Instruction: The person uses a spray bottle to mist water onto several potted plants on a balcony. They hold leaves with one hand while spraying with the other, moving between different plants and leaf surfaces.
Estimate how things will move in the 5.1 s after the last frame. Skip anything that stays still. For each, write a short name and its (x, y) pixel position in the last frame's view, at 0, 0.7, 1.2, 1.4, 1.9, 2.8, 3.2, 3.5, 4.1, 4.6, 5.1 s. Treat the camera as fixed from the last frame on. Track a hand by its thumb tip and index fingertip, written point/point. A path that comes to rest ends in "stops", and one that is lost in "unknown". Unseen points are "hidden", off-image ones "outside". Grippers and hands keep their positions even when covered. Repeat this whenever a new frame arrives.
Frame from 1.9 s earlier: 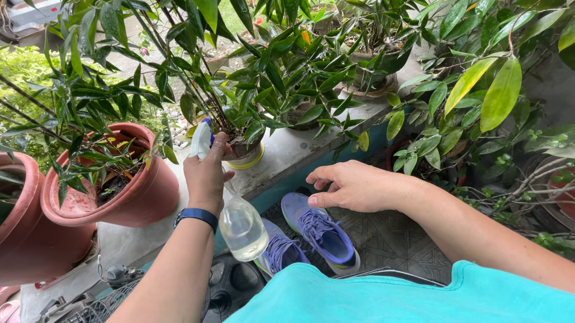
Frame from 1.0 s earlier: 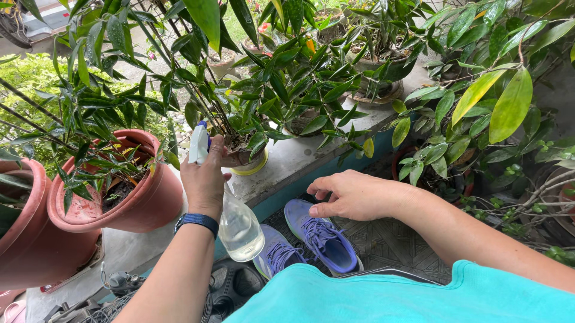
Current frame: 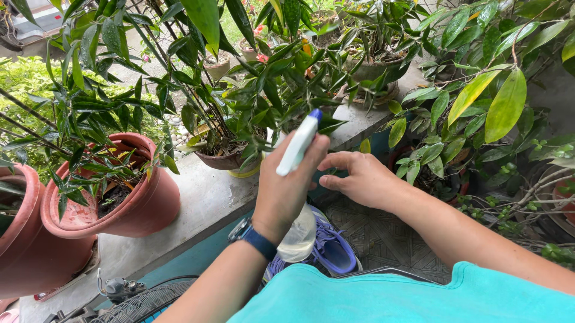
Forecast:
clear spray bottle with white and blue trigger head: (299, 220) (288, 155) (287, 165) (289, 168) (289, 177) (320, 169) (362, 178) (405, 148) (408, 179) (404, 186) (379, 184)
left hand: (322, 144)/(321, 140) (300, 55)/(297, 74) (301, 68)/(297, 83) (305, 73)/(302, 88) (312, 81)/(307, 102) (333, 80)/(317, 97) (406, 114)/(351, 69) (372, 140)/(342, 102) (354, 168)/(338, 148) (340, 86)/(353, 52) (281, 17)/outside
right hand: (320, 181)/(321, 167) (356, 123)/(356, 113) (355, 125)/(354, 115) (350, 130)/(350, 119) (345, 137)/(344, 125) (307, 163)/(324, 94) (347, 139)/(346, 109) (381, 103)/(403, 76) (390, 105)/(398, 108) (383, 113)/(376, 119) (343, 116)/(345, 136)

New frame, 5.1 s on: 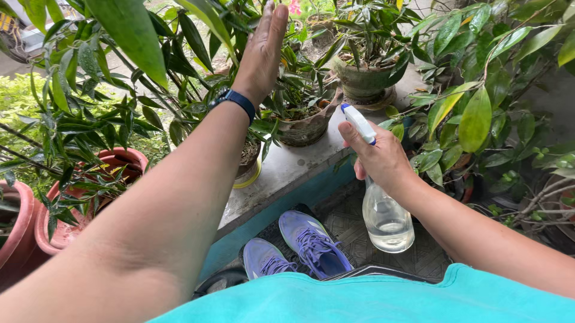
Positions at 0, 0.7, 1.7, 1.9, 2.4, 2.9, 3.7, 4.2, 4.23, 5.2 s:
clear spray bottle with white and blue trigger head: (381, 196) (365, 191) (361, 184) (359, 180) (358, 168) (350, 163) (342, 167) (341, 167) (342, 167) (353, 151)
left hand: (281, 25)/outside (311, 68)/(293, 34) (289, 110)/(283, 68) (290, 111)/(283, 69) (287, 112)/(280, 71) (286, 113)/(279, 73) (285, 116)/(278, 78) (286, 119)/(280, 80) stops
right hand: (344, 126)/(346, 144) (327, 116)/(333, 137) (314, 117)/(326, 137) (309, 121)/(320, 132) (301, 112)/(317, 130) (294, 112)/(310, 124) (302, 114)/(308, 120) (312, 107)/(314, 116) (313, 105)/(317, 119) (339, 75)/(342, 99)

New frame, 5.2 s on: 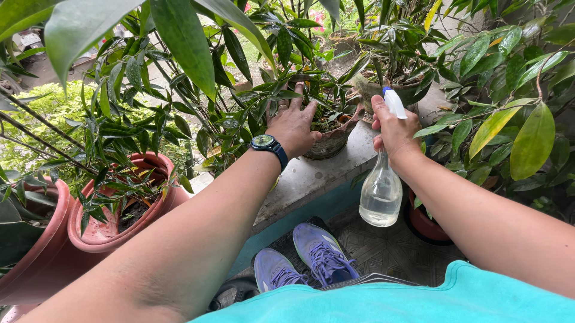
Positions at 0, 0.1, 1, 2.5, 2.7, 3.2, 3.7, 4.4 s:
clear spray bottle with white and blue trigger head: (384, 172) (383, 172) (388, 191) (383, 197) (385, 201) (350, 218) (313, 249) (282, 283)
left hand: (321, 137)/(318, 101) (321, 139)/(317, 101) (326, 136)/(323, 100) (343, 158)/(348, 115) (347, 193)/(358, 162) (275, 227)/(275, 205) (220, 244)/(216, 224) (175, 263)/(172, 237)
right hand: (375, 96)/(376, 119) (376, 99)/(376, 120) (352, 124)/(363, 146) (354, 137)/(358, 151) (352, 144)/(355, 156) (319, 166)/(323, 175) (271, 188)/(279, 201) (240, 214)/(250, 224)

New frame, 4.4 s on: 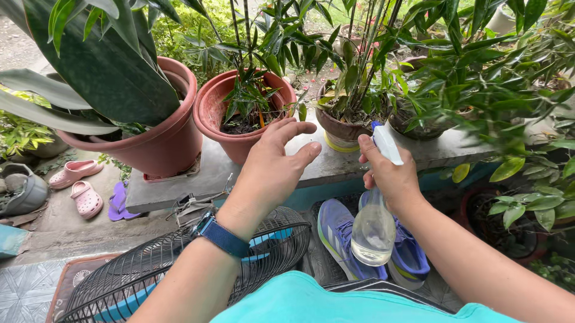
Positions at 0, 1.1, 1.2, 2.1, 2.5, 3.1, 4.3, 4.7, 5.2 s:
clear spray bottle with white and blue trigger head: (376, 209) (347, 217) (345, 219) (345, 201) (312, 172) (250, 155) (133, 191) (110, 156) (83, 158)
left hand: (317, 148)/(312, 130) (279, 205)/(272, 184) (271, 213)/(263, 190) (203, 218)/(202, 189) (147, 200)/(148, 175) (124, 200)/(128, 176) (134, 156)/(146, 116) (94, 130)/(108, 83) (80, 124)/(114, 118)
right hand: (363, 137)/(362, 151) (295, 160)/(308, 169) (293, 157)/(305, 171) (294, 129)/(314, 141) (251, 97)/(278, 100) (221, 49)/(240, 74) (126, 159)/(153, 114) (105, 192)/(142, 154) (67, 183)/(109, 161)

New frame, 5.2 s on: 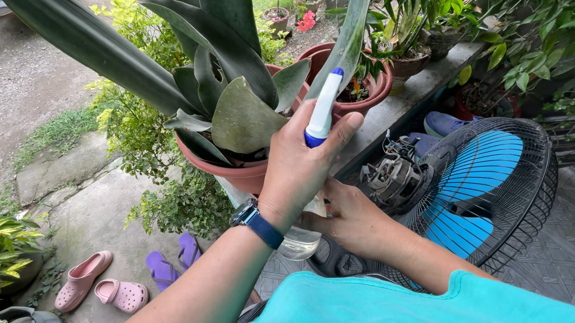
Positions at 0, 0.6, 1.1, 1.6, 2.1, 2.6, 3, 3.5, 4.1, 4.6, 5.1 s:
clear spray bottle with white and blue trigger head: (307, 179) (313, 199) (281, 218) (205, 207) (145, 181) (143, 173) (163, 157) (177, 156) (177, 168) stops
left hand: (357, 122)/(341, 114) (336, 122)/(332, 106) (291, 137)/(291, 132) (222, 112)/(232, 120) (181, 107)/(196, 122) (183, 111)/(202, 110) (217, 82)/(227, 106) (232, 73)/(241, 97) (232, 92)/(237, 112) (235, 99)/(233, 125) (233, 97)/(245, 114)
right hand: (294, 221)/(294, 183) (312, 227)/(304, 184) (333, 227)/(319, 209) (283, 196)/(279, 184) (229, 177)/(233, 168) (213, 170)/(224, 158) (207, 184)/(218, 171) (208, 160)/(215, 150) (222, 150)/(243, 106) (225, 152)/(244, 109) (226, 153)/(247, 111)

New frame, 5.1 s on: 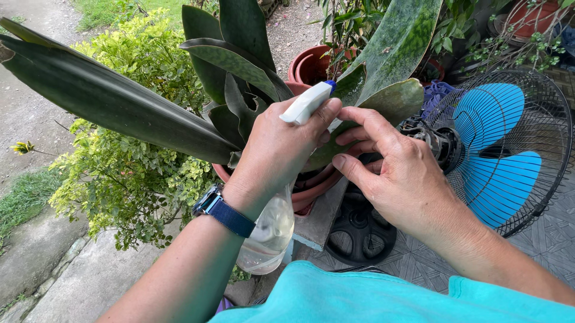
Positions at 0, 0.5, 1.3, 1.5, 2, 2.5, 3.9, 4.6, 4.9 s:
clear spray bottle with white and blue trigger head: (274, 199) (289, 182) (449, 196) (443, 192) (417, 169) (407, 179) (403, 181) (408, 178) (407, 174)
left hand: (336, 102)/(332, 119) (338, 82)/(328, 98) (403, 139)/(361, 66) (365, 104)/(347, 83) (378, 109)/(363, 98) (373, 104)/(363, 98) (365, 110)/(356, 105) (370, 111)/(360, 107) (374, 110)/(361, 105)
right hand: (338, 162)/(343, 113) (320, 174)/(327, 114) (495, 126)/(458, 105) (445, 111)/(419, 110) (415, 86)/(399, 101) (399, 109)/(388, 118) (386, 119)/(375, 117) (396, 104)/(388, 108) (391, 100)/(385, 119)

